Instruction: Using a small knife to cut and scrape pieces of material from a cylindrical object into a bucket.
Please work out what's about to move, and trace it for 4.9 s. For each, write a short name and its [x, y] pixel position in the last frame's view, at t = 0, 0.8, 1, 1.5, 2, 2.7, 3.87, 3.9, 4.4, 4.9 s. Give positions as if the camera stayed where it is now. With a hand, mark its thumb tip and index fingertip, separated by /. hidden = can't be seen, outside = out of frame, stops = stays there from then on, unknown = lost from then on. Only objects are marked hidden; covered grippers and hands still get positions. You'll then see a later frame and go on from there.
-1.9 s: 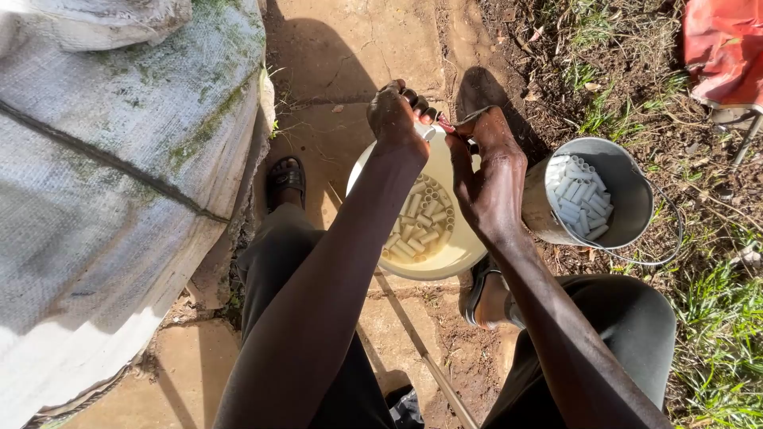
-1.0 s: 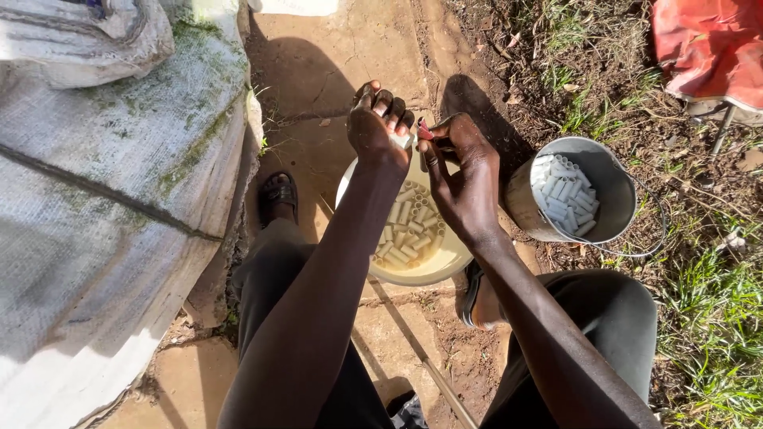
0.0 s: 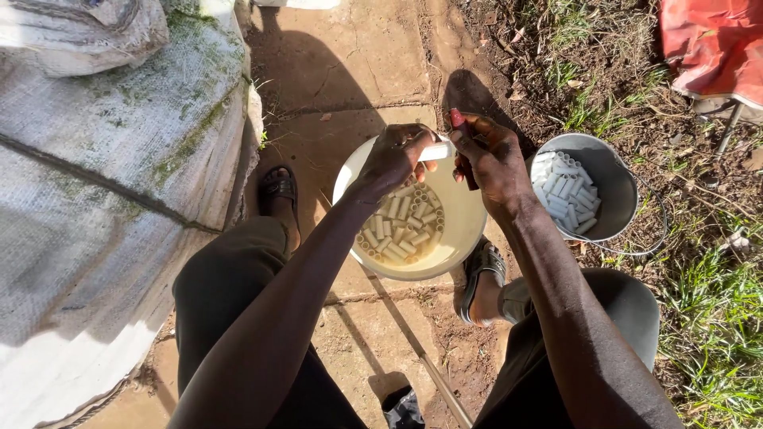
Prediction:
short white tube: [434, 151] [417, 161] [414, 159] [407, 181] [414, 133] [442, 137] [432, 129] [428, 134] [431, 131] [439, 126]
folded dark red sandpaper: [461, 137] [427, 128] [427, 130] [417, 163] [387, 108] [407, 124] [418, 129] stops
left hand: [434, 137]/[440, 147] [418, 140]/[433, 151] [417, 136]/[426, 154] [421, 163]/[416, 172] [401, 105]/[409, 121] [406, 128]/[404, 116] [423, 146]/[427, 123] [423, 147]/[425, 123] [413, 136]/[409, 116] [410, 125]/[409, 111]
right hand: [453, 136]/[450, 122] [420, 139]/[431, 128] [421, 143]/[434, 136] [422, 154]/[426, 141] [410, 137]/[409, 150] [443, 144]/[444, 132] [421, 135]/[419, 119] [418, 138]/[416, 121] [411, 132]/[411, 127] [427, 126]/[429, 116]

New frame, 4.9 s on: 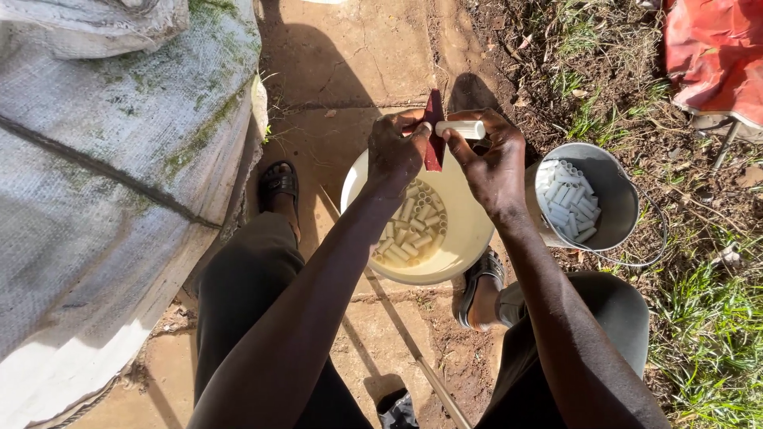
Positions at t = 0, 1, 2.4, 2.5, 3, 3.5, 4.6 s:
short white tube: [460, 129] [456, 133] [458, 143] [460, 141] [460, 144] [454, 151] [474, 146]
folded dark red sandpaper: [434, 130] [437, 129] [446, 138] [447, 139] [439, 134] [436, 132] [435, 129]
left hand: [425, 125]/[425, 111] [425, 122]/[433, 116] [452, 133]/[455, 122] [452, 135]/[452, 125] [443, 127]/[445, 126] [435, 122]/[436, 117] [433, 115]/[433, 109]
right hand: [447, 128]/[450, 118] [447, 130]/[445, 129] [465, 117]/[457, 153] [474, 117]/[468, 135] [445, 139]/[450, 136] [439, 140]/[445, 151] [456, 152]/[465, 136]

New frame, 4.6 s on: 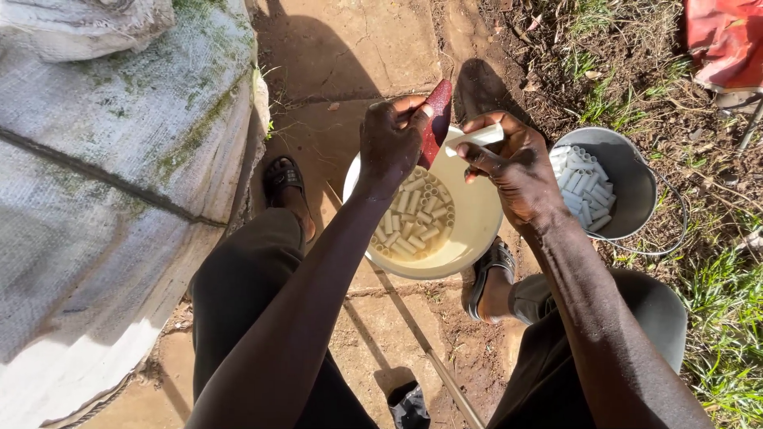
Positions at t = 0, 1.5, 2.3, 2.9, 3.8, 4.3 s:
short white tube: [475, 138] [475, 130] [470, 128] [447, 147] [456, 147] [453, 142]
left hand: [432, 107]/[432, 100] [433, 126]/[442, 121] [432, 119]/[431, 113] [424, 128]/[424, 124] [428, 121]/[430, 116] [427, 130]/[432, 126]
right hand: [455, 146]/[465, 128] [456, 121]/[458, 127] [454, 128]/[457, 116] [438, 130]/[437, 121] [439, 142]/[439, 136] [432, 140]/[434, 137]

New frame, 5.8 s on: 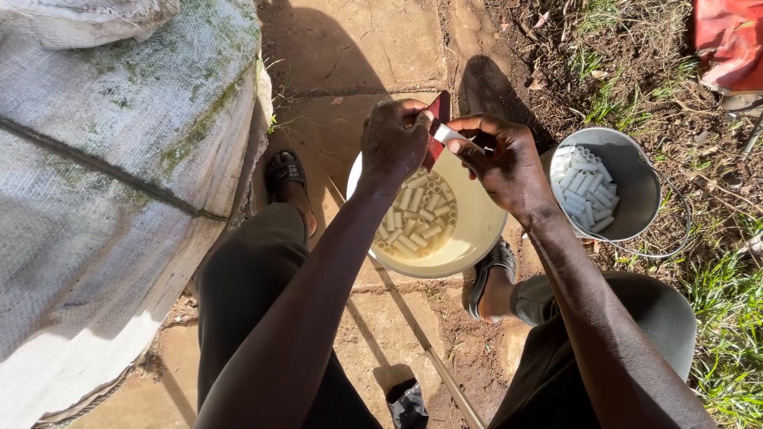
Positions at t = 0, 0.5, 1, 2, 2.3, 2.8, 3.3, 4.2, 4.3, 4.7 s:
short white tube: [452, 138] [452, 145] [453, 141] [463, 134] [455, 141] [452, 145] [461, 142] [470, 116] stops
left hand: [430, 116]/[433, 112] [427, 121]/[431, 116] [424, 123]/[429, 116] [432, 118]/[436, 116] [430, 120]/[433, 112] [428, 124]/[429, 114] [423, 108]/[428, 105] [450, 113]/[447, 111] [453, 117]/[448, 110] [440, 126]/[445, 116]
right hand: [450, 145]/[448, 127] [436, 147]/[435, 136] [438, 144]/[439, 132] [453, 135]/[454, 124] [443, 138]/[442, 130] [443, 145]/[443, 139] [449, 146]/[444, 128] [443, 122]/[450, 107] [449, 123]/[464, 119] [458, 122]/[471, 103]

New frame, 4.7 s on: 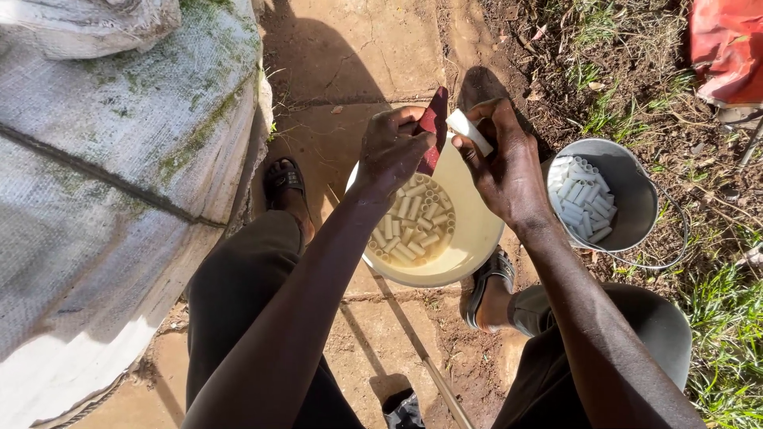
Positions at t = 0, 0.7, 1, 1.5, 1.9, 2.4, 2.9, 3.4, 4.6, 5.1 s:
short white tube: [470, 132] [466, 129] [445, 154] [462, 146] [448, 155] [446, 162] [445, 161] [459, 152] [465, 142] [452, 155]
folded dark red sandpaper: [433, 130] [435, 132] [438, 124] [437, 138] [430, 144] [432, 144] [439, 145] [436, 136] [439, 137] [427, 139]
left hand: [438, 137]/[443, 128] [434, 124]/[433, 116] [427, 124]/[427, 114] [447, 127]/[440, 126] [420, 133]/[422, 133] [418, 135]/[423, 135] [430, 137]/[431, 135] [436, 127]/[437, 131] [434, 127]/[439, 127] [423, 124]/[427, 125]
right hand: [455, 134]/[469, 116] [450, 133]/[455, 124] [431, 160]/[434, 156] [445, 139]/[452, 125] [432, 161]/[434, 151] [432, 159]/[435, 165] [443, 156]/[446, 176] [426, 163]/[439, 142] [458, 129]/[460, 150] [455, 141]/[455, 161]

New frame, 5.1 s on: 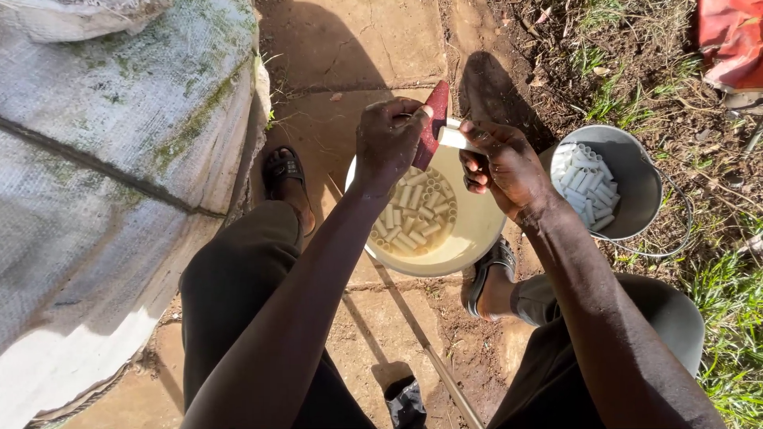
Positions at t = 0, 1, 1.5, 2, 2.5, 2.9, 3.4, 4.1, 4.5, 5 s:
short white tube: [457, 139] hidden hidden [455, 153] [471, 149] [472, 142] [502, 142] [490, 112] [501, 117] [484, 112]
folded dark red sandpaper: [430, 124] [417, 144] [408, 143] [408, 181] [427, 178] [430, 147] [437, 138] [448, 117] [464, 125] [455, 112]
left hand: [426, 108]/[431, 109] [421, 128]/[425, 126] [415, 128]/[416, 127] [418, 167]/[419, 163] [417, 184]/[423, 170] [430, 142]/[434, 127] [438, 136]/[443, 120] [465, 96]/[461, 91] [478, 87]/[480, 102] [460, 98]/[459, 88]
right hand: [460, 125]/[460, 146] [409, 170]/[404, 172] [424, 179]/[416, 180] [449, 120]/[426, 145] [456, 148]/[446, 146] [454, 151]/[451, 143] [508, 101]/[494, 155] [479, 109]/[473, 94] [510, 79]/[480, 124] [469, 115]/[463, 115]

